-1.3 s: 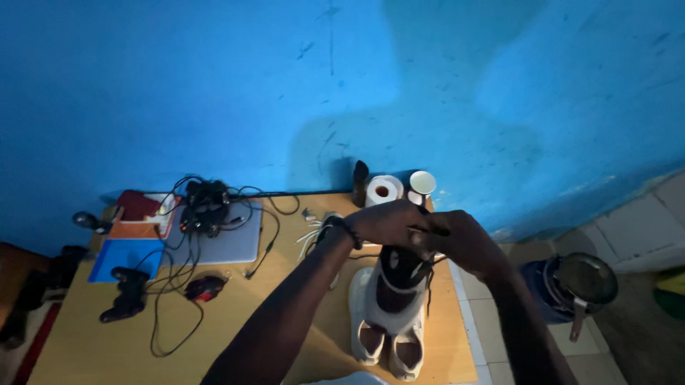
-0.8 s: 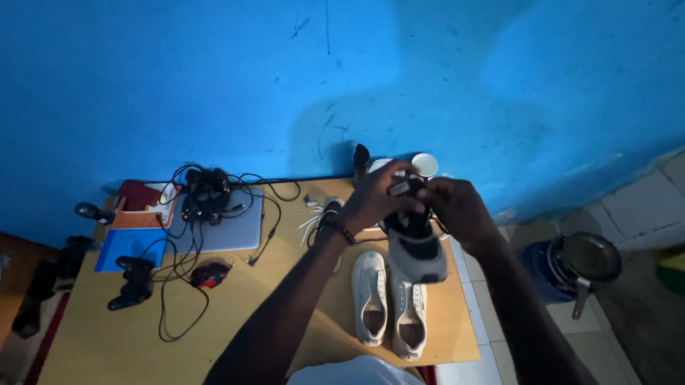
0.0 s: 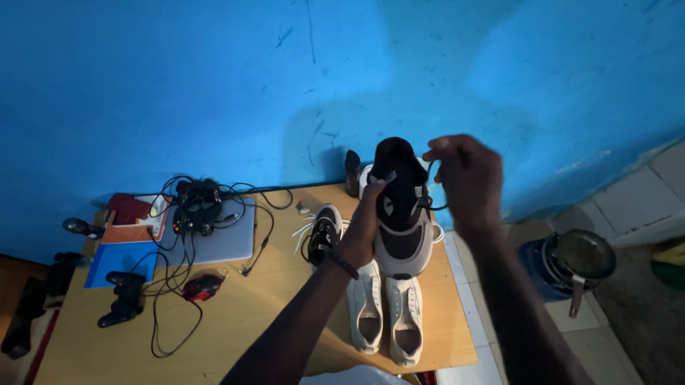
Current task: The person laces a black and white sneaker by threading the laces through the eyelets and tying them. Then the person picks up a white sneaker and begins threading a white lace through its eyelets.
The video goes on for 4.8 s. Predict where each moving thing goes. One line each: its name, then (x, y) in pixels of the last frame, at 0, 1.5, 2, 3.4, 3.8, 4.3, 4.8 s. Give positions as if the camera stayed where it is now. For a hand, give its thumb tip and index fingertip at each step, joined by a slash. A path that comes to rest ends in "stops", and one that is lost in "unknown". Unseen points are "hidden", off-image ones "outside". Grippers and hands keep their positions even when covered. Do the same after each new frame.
black and white sneaker: (401, 210) (395, 223) (393, 217) (393, 221) (393, 220) (391, 199) (392, 174)
black shoelace: (427, 184) (416, 227) (414, 222) (406, 224) (406, 223) (412, 190) (426, 178)
left hand: (380, 181)/(406, 188) (376, 191)/(398, 187) (366, 181)/(394, 187) (377, 181)/(397, 186) (381, 184)/(383, 179) (367, 171)/(375, 160) (369, 160)/(365, 162)
right hand: (437, 142)/(430, 141) (392, 188)/(398, 175) (400, 182)/(395, 175) (400, 196)/(399, 194) (396, 199)/(398, 188) (403, 188)/(438, 155) (427, 185)/(439, 198)

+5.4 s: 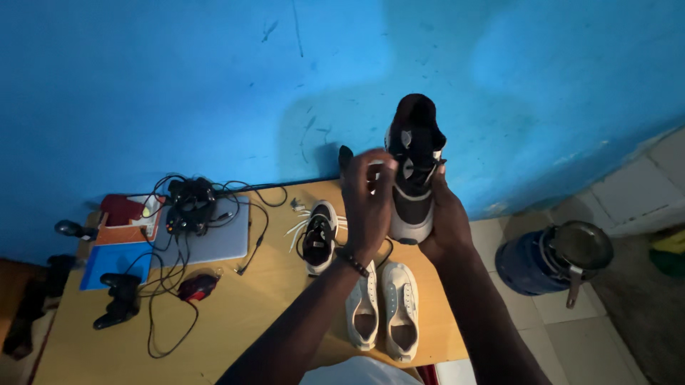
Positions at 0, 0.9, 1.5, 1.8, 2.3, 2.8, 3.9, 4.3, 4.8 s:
black and white sneaker: (414, 169) (435, 166) (435, 169) (448, 169) (441, 171) (441, 170) (425, 183) (412, 206) (419, 200)
black shoelace: (405, 169) (425, 162) (395, 147) (446, 162) (395, 147) (436, 171) (421, 184) (434, 177) (457, 169)
left hand: (392, 163)/(389, 157) (354, 155)/(352, 140) (374, 143)/(375, 157) (382, 154)/(385, 145) (375, 140)/(381, 152) (412, 180)/(410, 146) (380, 152)/(379, 142) (405, 178)/(407, 164) (397, 134)/(405, 120)
right hand: (443, 169)/(411, 163) (464, 171)/(437, 160) (462, 176)/(441, 171) (477, 174)/(451, 170) (469, 177)/(444, 172) (468, 173)/(447, 167) (451, 181)/(433, 178) (424, 195)/(443, 154) (433, 189)/(480, 143)

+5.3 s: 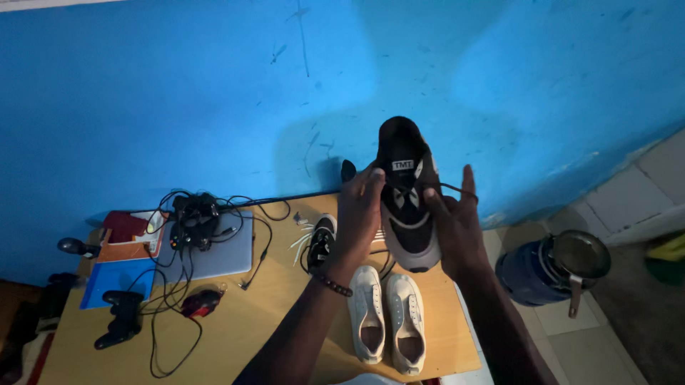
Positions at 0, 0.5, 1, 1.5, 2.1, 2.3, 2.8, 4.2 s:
black and white sneaker: (407, 196) (402, 218) (424, 227) (433, 242) (428, 244) (423, 245) (414, 243) (423, 240)
black shoelace: (447, 187) (429, 202) (431, 210) (450, 204) (430, 201) (420, 206) (416, 202) (405, 214)
left hand: (382, 168)/(393, 167) (378, 182)/(378, 201) (389, 203)/(385, 213) (411, 237)/(415, 196) (405, 214)/(402, 209) (402, 213)/(399, 208) (405, 199)/(401, 194) (395, 208)/(397, 191)
right hand: (430, 193)/(472, 169) (432, 178)/(435, 182) (476, 178)/(457, 183) (464, 172)/(447, 193) (436, 198)/(418, 190) (415, 224)/(411, 191) (416, 220)/(423, 162) (419, 199)/(419, 191)

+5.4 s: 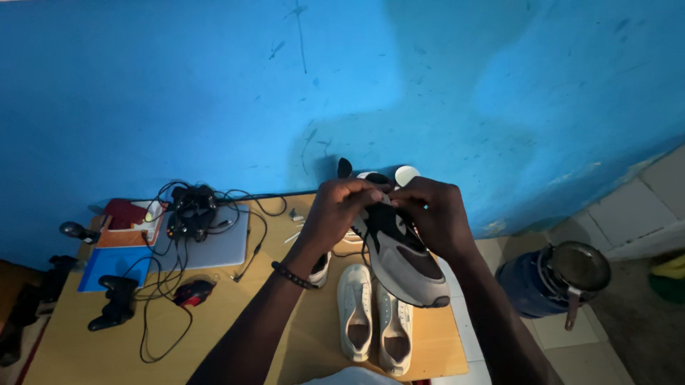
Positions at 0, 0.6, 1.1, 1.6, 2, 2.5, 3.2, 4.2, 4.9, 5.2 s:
black and white sneaker: (399, 244) (395, 242) (397, 237) (395, 218) (408, 202) (426, 196) (405, 221) (410, 195) (381, 161) (380, 162)
black shoelace: (387, 209) (390, 208) (385, 203) (401, 193) (376, 159) (378, 187) (373, 216) (374, 219) (390, 179) (385, 204)
left hand: (379, 194)/(385, 191) (383, 191)/(377, 188) (381, 193)/(385, 190) (377, 165)/(382, 167) (357, 151)/(362, 153) (333, 165)/(333, 141) (381, 189)/(392, 176) (375, 165)/(372, 170) (348, 150)/(346, 156) (345, 152)/(346, 155)
right hand: (398, 201)/(395, 195) (397, 200)/(394, 191) (387, 194)/(391, 188) (434, 185)/(405, 195) (453, 186)/(396, 184) (473, 182)/(420, 173) (438, 190)/(411, 165) (476, 162)/(426, 167) (398, 197)/(402, 183) (390, 200)/(395, 190)

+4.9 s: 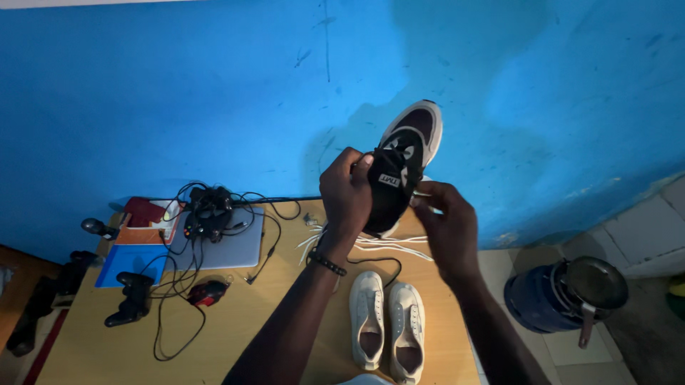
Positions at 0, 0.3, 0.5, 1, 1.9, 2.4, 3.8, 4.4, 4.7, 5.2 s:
black and white sneaker: (400, 166) (400, 167) (397, 166) (401, 168) (386, 176) (397, 211) (385, 225) (387, 219) (387, 221) (396, 221)
black shoelace: (408, 184) (402, 209) (410, 214) (417, 193) (431, 195) (503, 165) (380, 207) (380, 192) (380, 193) (391, 190)
left hand: (368, 154)/(365, 160) (365, 155)/(366, 159) (361, 154)/(363, 160) (361, 155)/(361, 162) (358, 159)/(354, 166) (372, 188)/(369, 194) (367, 184)/(372, 195) (363, 182)/(370, 195) (367, 184)/(375, 196) (376, 186)/(384, 199)
right hand: (416, 202)/(419, 188) (407, 204)/(412, 195) (420, 200)/(420, 199) (444, 196)/(437, 190) (454, 195)/(451, 185) (634, 135)/(619, 153) (382, 211)/(384, 199) (384, 194)/(386, 182) (384, 195)/(386, 184) (394, 197)/(401, 188)

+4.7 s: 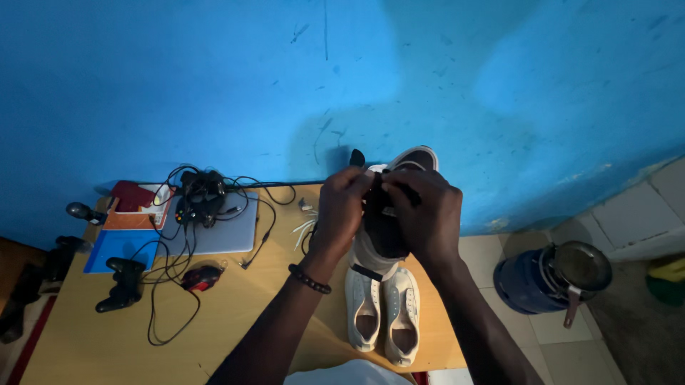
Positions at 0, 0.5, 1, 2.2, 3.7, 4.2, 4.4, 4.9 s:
black and white sneaker: (390, 212) (398, 212) (401, 208) (400, 224) (400, 244) (396, 242) (397, 246) (392, 236)
black shoelace: (385, 184) (396, 181) (397, 179) (406, 240) (394, 234) (396, 222) (402, 206) (396, 188)
left hand: (370, 173)/(378, 186) (379, 176)/(386, 190) (386, 176)/(390, 191) (395, 191)/(397, 188) (391, 211)/(393, 210) (388, 208)/(388, 207) (389, 212)/(389, 213) (382, 199)/(383, 198)
right hand: (389, 186)/(391, 174) (399, 188)/(406, 179) (402, 188)/(407, 181) (407, 193)/(405, 189) (403, 209)/(396, 210) (399, 210)/(397, 205) (413, 173)/(413, 175) (415, 189)/(418, 173)

